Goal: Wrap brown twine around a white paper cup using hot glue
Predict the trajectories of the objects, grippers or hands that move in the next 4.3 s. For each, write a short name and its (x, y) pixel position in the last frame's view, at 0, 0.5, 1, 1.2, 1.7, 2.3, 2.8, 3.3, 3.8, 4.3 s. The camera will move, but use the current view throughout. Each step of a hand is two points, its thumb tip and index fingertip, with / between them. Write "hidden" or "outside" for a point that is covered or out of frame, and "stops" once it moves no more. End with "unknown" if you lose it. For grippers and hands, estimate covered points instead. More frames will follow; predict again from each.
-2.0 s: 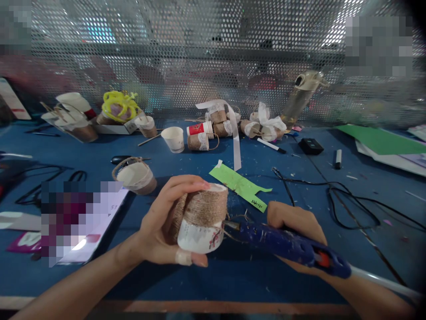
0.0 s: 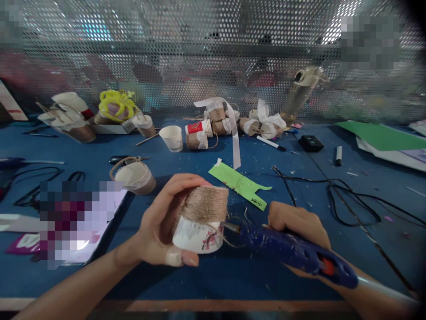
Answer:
white paper cup wrapped in twine: (200, 220) (201, 218) (198, 217) (198, 217) (200, 218) (213, 218) (217, 221) (220, 226) (222, 230) (218, 232)
blue hot glue gun: (292, 249) (288, 251) (285, 248) (283, 245) (293, 212) (286, 218) (286, 201) (280, 201) (276, 206) (283, 209)
brown twine strand: (230, 216) (230, 216) (230, 216) (230, 216) (230, 216) (241, 228) (244, 223) (246, 224) (246, 227) (247, 216)
left hand: (195, 281)/(201, 185) (203, 275)/(206, 184) (180, 277)/(200, 181) (157, 277)/(198, 180) (187, 274)/(195, 181) (217, 258)/(211, 188) (220, 261)/(214, 193) (219, 272)/(210, 198) (219, 282)/(212, 202) (215, 289)/(212, 197)
right hand: (268, 233)/(287, 243) (266, 226)/(285, 243) (264, 224)/(284, 242) (264, 227)/(284, 240) (264, 210)/(271, 215) (250, 235)/(265, 224) (256, 219)/(270, 222) (250, 218)/(263, 222) (245, 224)/(262, 224) (249, 215)/(261, 211)

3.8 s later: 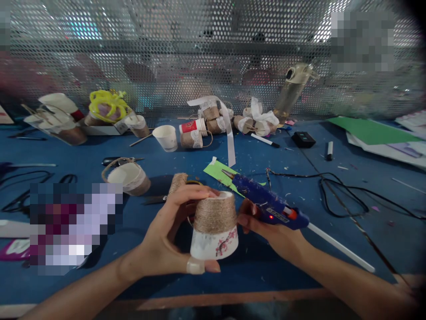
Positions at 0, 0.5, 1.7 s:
white paper cup wrapped in twine: (215, 226) (211, 228) (203, 229)
blue hot glue gun: (268, 201) (275, 203) (267, 246)
brown twine strand: (239, 222) (241, 212) hidden
left hand: (214, 276)/(205, 199) (209, 283)/(205, 194) (194, 280)/(195, 186)
right hand: (238, 220)/(255, 219) (243, 211)/(254, 206) (260, 234)/(259, 241)

